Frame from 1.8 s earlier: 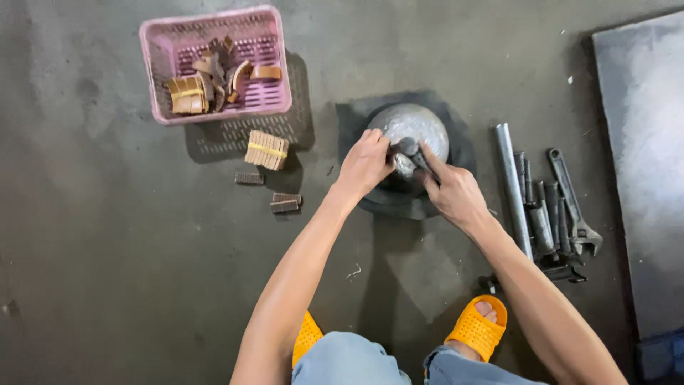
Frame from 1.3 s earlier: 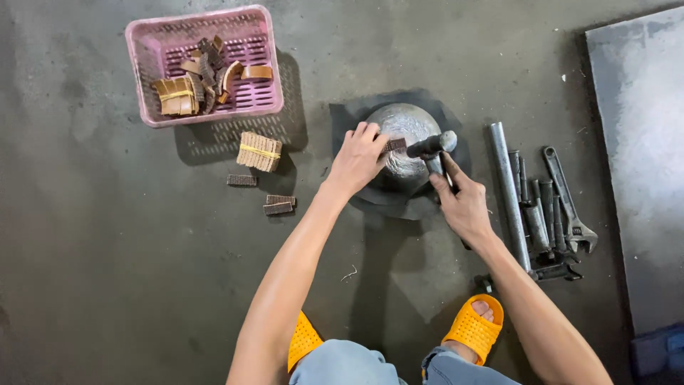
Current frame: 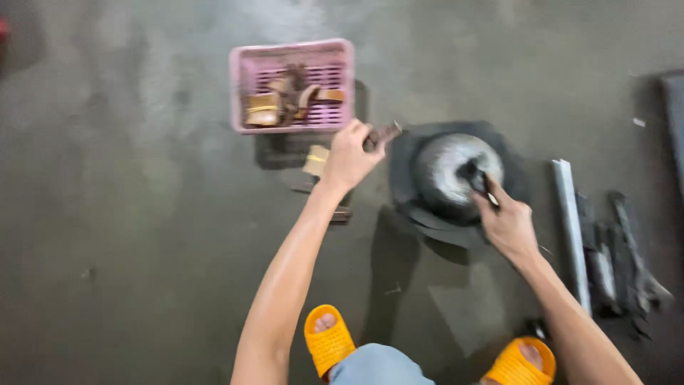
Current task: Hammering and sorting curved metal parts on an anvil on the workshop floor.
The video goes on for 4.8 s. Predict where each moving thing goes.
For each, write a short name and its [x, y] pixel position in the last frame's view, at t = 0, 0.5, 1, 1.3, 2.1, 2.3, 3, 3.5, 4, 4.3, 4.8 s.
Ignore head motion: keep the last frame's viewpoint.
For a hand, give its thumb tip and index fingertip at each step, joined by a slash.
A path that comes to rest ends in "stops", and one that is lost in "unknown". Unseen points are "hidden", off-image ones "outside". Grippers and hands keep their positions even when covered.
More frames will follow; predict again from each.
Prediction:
metal hammer: [481, 186] [473, 188] [494, 196] [492, 191] [482, 191] [480, 184] [496, 187] [476, 187] [468, 185] [473, 185] [477, 185]
brown ribbed strip: [384, 134] [311, 107] stops
brown ribbed strip: [302, 186] [290, 181] [412, 181] [444, 174] [443, 176] [441, 180] [449, 172] [442, 174] stops
left hand: [382, 144]/[373, 132] [271, 184]/[274, 165] [408, 187]/[403, 176] [437, 183]/[434, 168] [435, 189]/[433, 175] [435, 189]/[432, 176] [439, 184]/[451, 169] [436, 185]/[436, 174] stops
right hand: [477, 197]/[487, 174] [468, 198]/[482, 176] [492, 191]/[490, 176] [487, 199]/[500, 176] [471, 200]/[479, 180] [477, 198]/[487, 168] [490, 199]/[504, 176] [471, 203]/[474, 189] [471, 202]/[473, 172] [472, 199]/[478, 179] [477, 202]/[482, 173]

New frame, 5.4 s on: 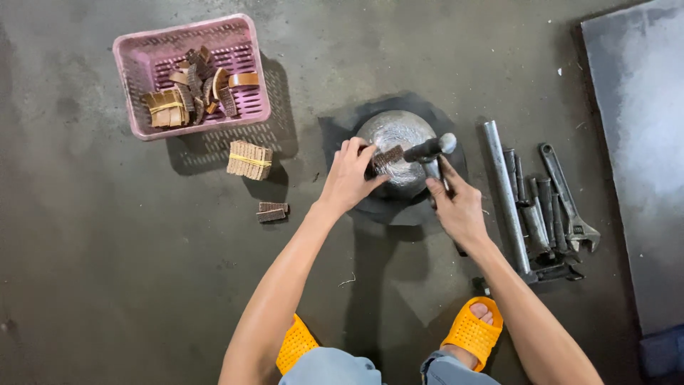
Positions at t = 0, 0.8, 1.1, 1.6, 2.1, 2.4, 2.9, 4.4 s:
metal hammer: [434, 170] [420, 157] [427, 167] [419, 169] [443, 167] [430, 169] [416, 164] [435, 166]
brown ribbed strip: [387, 157] [362, 148] hidden hidden hidden hidden hidden hidden
brown ribbed strip: [271, 215] [271, 215] [271, 215] [268, 215] [387, 160] [394, 155] [384, 162] [390, 163]
left hand: [383, 174]/[376, 144] [360, 157]/[353, 142] [215, 129]/[166, 104] [269, 227]/[260, 217] [380, 163]/[375, 155] [389, 168]/[383, 152] [387, 168]/[381, 156] [379, 170]/[388, 158]
right hand: [427, 181]/[437, 154] [419, 172]/[428, 143] [424, 180]/[433, 156] [415, 181]/[423, 156] [440, 173]/[443, 152] [428, 183]/[438, 157] [423, 181]/[423, 154] [431, 178]/[439, 153]

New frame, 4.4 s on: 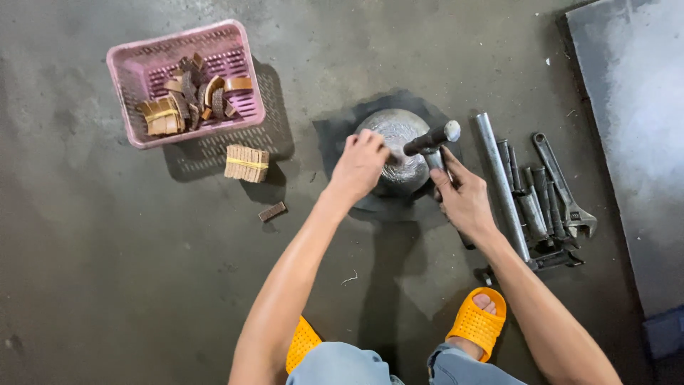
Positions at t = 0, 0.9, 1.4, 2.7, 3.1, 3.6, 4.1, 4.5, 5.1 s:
metal hammer: [436, 160] [426, 160] [414, 160] [431, 163] [418, 165] [424, 159] [434, 156] [440, 161] [432, 158]
brown ribbed strip: [273, 212] [273, 212] [273, 212] [395, 156] [395, 152] [394, 155] [403, 159] [402, 149] [399, 152]
left hand: [380, 166]/[388, 153] [383, 162]/[379, 149] [385, 164]/[379, 154] [393, 165]/[389, 150] [393, 164]/[387, 152] [390, 166]/[385, 155] [401, 166]/[395, 152] [397, 165]/[398, 143] [393, 161]/[390, 150]
right hand: [432, 172]/[441, 148] [422, 174]/[432, 167] [418, 178]/[419, 145] [433, 173]/[445, 145] [426, 176]/[429, 157] [426, 179]/[426, 148] [430, 172]/[439, 146] [440, 171]/[451, 147] [432, 176]/[437, 147]

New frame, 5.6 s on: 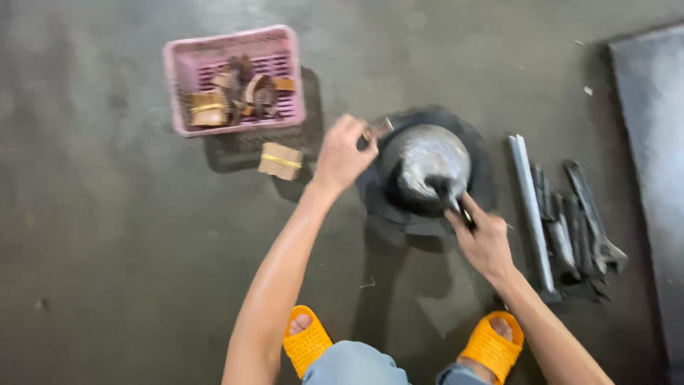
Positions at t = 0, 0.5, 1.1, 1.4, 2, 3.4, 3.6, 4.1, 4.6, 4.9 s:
metal hammer: [451, 200] [378, 238] [366, 250] stops
bundle of brown strips: [280, 161] [280, 161] [310, 140] [311, 160] [302, 167] [320, 173] [321, 174] [311, 170] [332, 171] [323, 189]
yellow rubber band: hidden hidden hidden hidden hidden hidden hidden hidden [311, 187] [356, 149]
left hand: [373, 141]/[366, 128] [278, 148]/[251, 135] [314, 171]/[302, 130] [303, 186]/[290, 141] [302, 162]/[302, 141] [345, 194]/[310, 145] [352, 189]/[310, 146] [343, 187]/[310, 138] [354, 193]/[334, 160] [336, 210]/[338, 182]
right hand: [449, 213]/[456, 188] [394, 253]/[387, 232] [330, 160]/[339, 110] [324, 182]/[324, 142] [322, 182]/[304, 166] [342, 183]/[344, 169] [339, 185]/[345, 175] [327, 179]/[324, 167] [340, 170]/[344, 162] [389, 99]/[393, 98]

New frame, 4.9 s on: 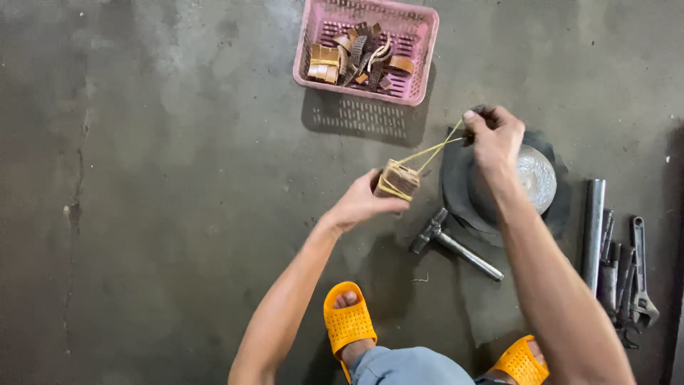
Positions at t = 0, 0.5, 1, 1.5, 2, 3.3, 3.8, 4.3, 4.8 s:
bundle of brown strips: [398, 182] [370, 166] [376, 160] [370, 188] [377, 169] [399, 177] [414, 197] [382, 193] [340, 183]
yellow rubber band: [430, 153] [373, 161] [386, 156] [568, 14] [479, 41] stops
yellow rubber band: hidden hidden hidden [367, 188] [372, 175] [395, 180] [434, 172] [427, 151] [469, 65]
left hand: [404, 206]/[401, 180] [393, 182]/[359, 166] [397, 175]/[368, 155] [377, 198]/[368, 183] [401, 187]/[368, 172] [406, 202]/[393, 163] [426, 226]/[399, 170] [371, 215]/[373, 164] [353, 195]/[333, 175]
right hand: [471, 115]/[472, 116] [388, 178]/[386, 167] [397, 173]/[404, 162] [521, 108]/[522, 58] [393, 184]/[398, 175] [410, 186]/[406, 170] [448, 136]/[450, 137] [478, 96]/[481, 98] [489, 50]/[493, 46]

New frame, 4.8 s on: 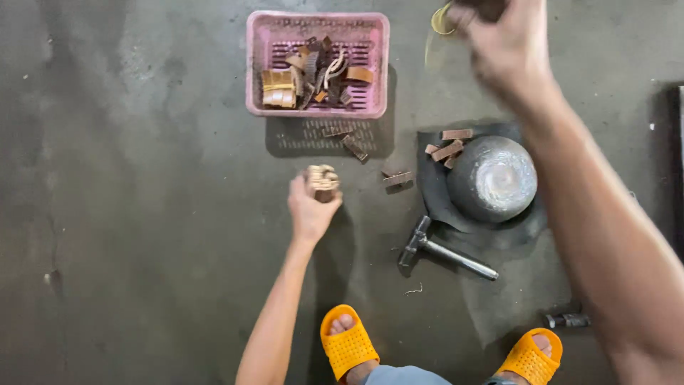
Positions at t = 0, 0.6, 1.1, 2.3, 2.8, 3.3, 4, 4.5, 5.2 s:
metal hammer: [441, 251] [441, 251] [441, 251] [545, 194] [556, 195] [560, 188] [570, 189] [563, 191] [553, 186]
bundle of brown strips: [322, 182] [288, 171] stops
yellow rubber band: [438, 30] outside hidden hidden hidden hidden hidden hidden hidden
left hand: [338, 191]/[315, 173] [351, 187]/[356, 174] [343, 158]/[343, 150] [459, 180]/[459, 167] [461, 180]/[459, 165] [458, 181]/[459, 165] [459, 195]/[451, 179] [459, 183]/[460, 166] [450, 180]/[448, 170]
right hand: [451, 16]/[455, 9] [393, 176]/[394, 158] [459, 225]/[444, 205] [489, 204]/[502, 177] [496, 206]/[505, 183] [493, 203]/[500, 172] [498, 200]/[509, 174] [495, 203]/[506, 178] [490, 203]/[495, 174]

